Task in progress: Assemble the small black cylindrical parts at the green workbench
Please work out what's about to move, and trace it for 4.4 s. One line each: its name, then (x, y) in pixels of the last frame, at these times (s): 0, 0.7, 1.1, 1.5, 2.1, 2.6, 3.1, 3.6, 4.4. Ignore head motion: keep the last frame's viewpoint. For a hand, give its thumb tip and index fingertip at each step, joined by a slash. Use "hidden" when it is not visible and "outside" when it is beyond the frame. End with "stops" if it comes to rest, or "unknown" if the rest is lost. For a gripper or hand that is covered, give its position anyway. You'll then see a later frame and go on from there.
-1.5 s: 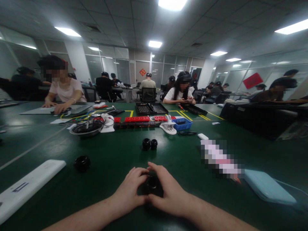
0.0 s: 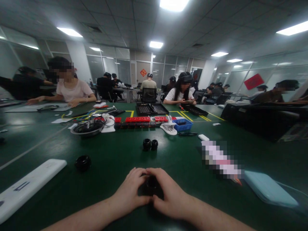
right hand: (156, 197)/(147, 171) (154, 199)/(146, 170) (156, 195)/(148, 171) (153, 199)/(149, 170) (151, 201)/(148, 168) (151, 201)/(148, 166) (154, 195)/(148, 168) (150, 197)/(150, 165) (153, 194)/(149, 169)

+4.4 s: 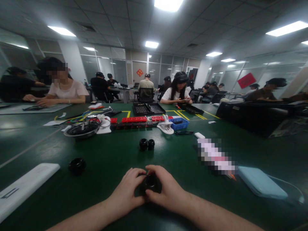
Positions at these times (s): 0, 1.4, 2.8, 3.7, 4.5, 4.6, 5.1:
right hand: (150, 194)/(145, 169) (148, 193)/(146, 174) (153, 193)/(145, 169) (150, 199)/(145, 167) (150, 195)/(145, 169) (151, 193)/(146, 168) (146, 205)/(146, 164)

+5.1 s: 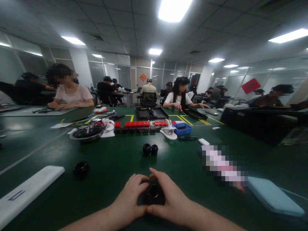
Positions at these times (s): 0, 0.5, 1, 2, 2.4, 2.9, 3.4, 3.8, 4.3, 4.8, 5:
left hand: (154, 209)/(154, 191) (152, 209)/(155, 189) (151, 207)/(155, 188) (152, 207)/(154, 185) (153, 208)/(153, 187) stops
right hand: (149, 215)/(149, 171) (152, 208)/(149, 172) (156, 203)/(150, 173) (150, 209)/(149, 172) (155, 200)/(148, 176) (152, 203)/(149, 181) (151, 204)/(150, 173) (154, 200)/(147, 179) (151, 199)/(147, 177) (148, 201)/(151, 174) (146, 202)/(148, 177)

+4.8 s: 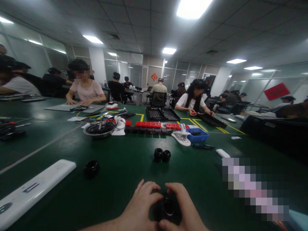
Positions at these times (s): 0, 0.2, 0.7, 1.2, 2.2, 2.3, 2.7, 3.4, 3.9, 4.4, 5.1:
black ring nut: (158, 210) (158, 208) (158, 205) (157, 209) (158, 217) (159, 217) stops
right hand: (162, 222)/(166, 187) (159, 222)/(162, 190) (166, 209)/(164, 186) (168, 217)/(168, 186) (170, 219)/(165, 187) (172, 221)/(166, 186) (169, 221)/(163, 192) (170, 220)/(163, 189) (169, 218)/(165, 188) (168, 220)/(163, 189) (169, 222)/(165, 193)

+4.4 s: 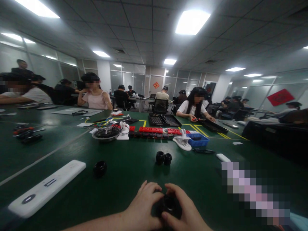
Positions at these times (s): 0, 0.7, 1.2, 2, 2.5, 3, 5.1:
black cylindrical connector body: (169, 203) (169, 203) (168, 202) (174, 192) (175, 202) (160, 213) (112, 168)
black ring nut: (159, 207) (160, 205) (159, 205) (122, 171) (112, 173) stops
left hand: (163, 225)/(167, 204) (166, 224)/(169, 202) (164, 223)/(168, 199) (126, 170)/(123, 164) (155, 205)/(156, 182) outside/(163, 204) (166, 163)/(164, 152)
right hand: (169, 215)/(164, 187) (169, 216)/(166, 189) (168, 217)/(164, 189) (175, 198)/(174, 177) (176, 210)/(172, 185) (177, 227)/(175, 195) (185, 209)/(180, 186)

